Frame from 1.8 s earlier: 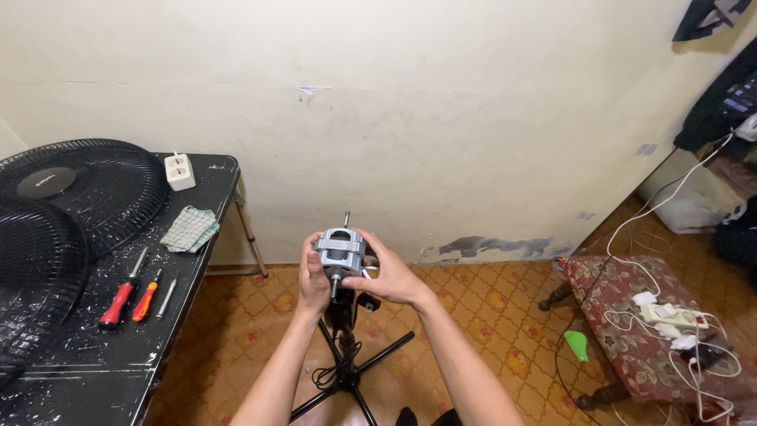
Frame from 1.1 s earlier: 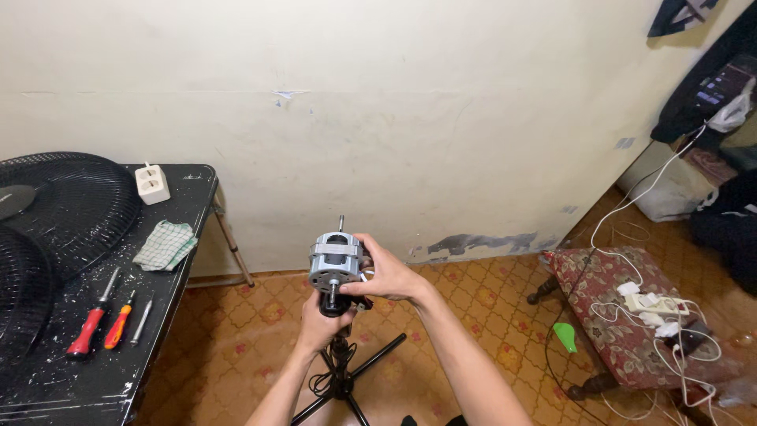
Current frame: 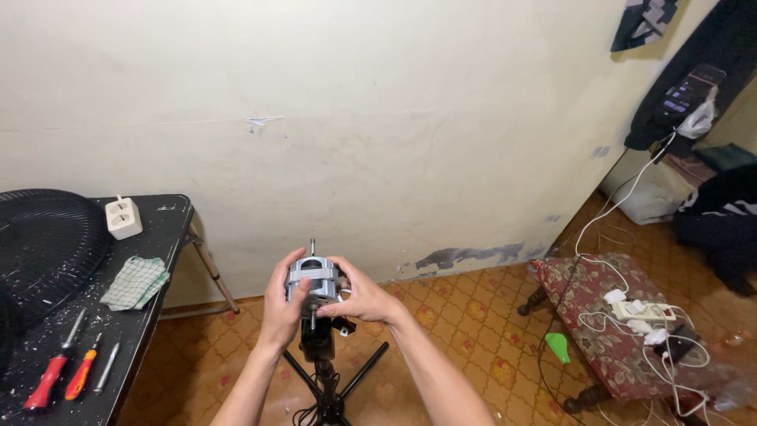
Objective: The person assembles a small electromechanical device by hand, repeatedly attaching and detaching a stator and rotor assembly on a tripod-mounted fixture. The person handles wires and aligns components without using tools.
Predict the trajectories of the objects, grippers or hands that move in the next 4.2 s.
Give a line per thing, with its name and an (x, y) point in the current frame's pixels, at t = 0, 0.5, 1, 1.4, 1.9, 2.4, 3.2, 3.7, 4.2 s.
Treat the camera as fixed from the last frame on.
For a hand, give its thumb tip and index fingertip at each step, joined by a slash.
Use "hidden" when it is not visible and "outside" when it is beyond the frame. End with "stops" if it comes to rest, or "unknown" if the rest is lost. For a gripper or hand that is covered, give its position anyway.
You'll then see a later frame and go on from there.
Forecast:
silver fan motor: (312, 282) (313, 281) (286, 285) (298, 285) (298, 281) (300, 279) (296, 282) (292, 293) (301, 289)
left hand: (304, 281)/(298, 253) (304, 275)/(302, 259) (283, 286)/(281, 262) (299, 285)/(289, 266) (276, 277)/(286, 261) (267, 279)/(286, 265) (261, 287)/(280, 268) (306, 342)/(292, 302) (259, 321)/(259, 285)
right hand: (322, 316)/(320, 262) (324, 316)/(324, 262) (301, 328)/(309, 268) (304, 279)/(303, 256) (310, 262)/(304, 257) (299, 269)/(304, 253) (294, 308)/(307, 257) (300, 319)/(311, 247) (327, 291)/(334, 262)

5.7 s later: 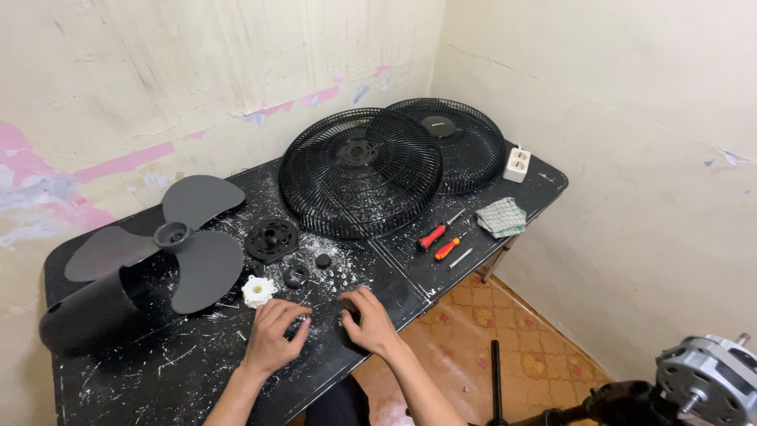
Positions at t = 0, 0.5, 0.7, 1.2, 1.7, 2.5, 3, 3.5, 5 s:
left hand: (306, 320)/(306, 309) (302, 329)/(313, 305) (298, 316)/(301, 304) (240, 354)/(235, 336) (249, 348)/(248, 335) (378, 301)/(376, 282) (378, 282)/(382, 274) (367, 273)/(374, 268) (372, 280)/(375, 274)
right hand: (345, 312)/(341, 297) (351, 313)/(348, 300) (350, 313)/(348, 301) (327, 319)/(322, 302) (303, 328)/(288, 315) (394, 302)/(384, 283) (398, 295)/(394, 278) (403, 283)/(400, 273) (392, 274)/(384, 273)

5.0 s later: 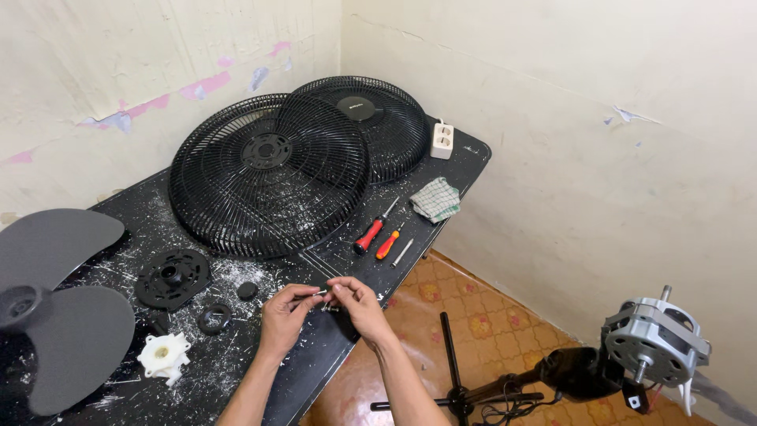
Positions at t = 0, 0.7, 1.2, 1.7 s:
small silver screw: (323, 291) (331, 295) (333, 292) (351, 285)
left hand: (316, 298)/(317, 290) (322, 299)/(326, 290) (322, 291)/(327, 283) (282, 283)/(314, 277)
right hand: (337, 287)/(328, 286) (335, 297)/(334, 293) (339, 296)/(338, 291) (358, 290)/(355, 282)

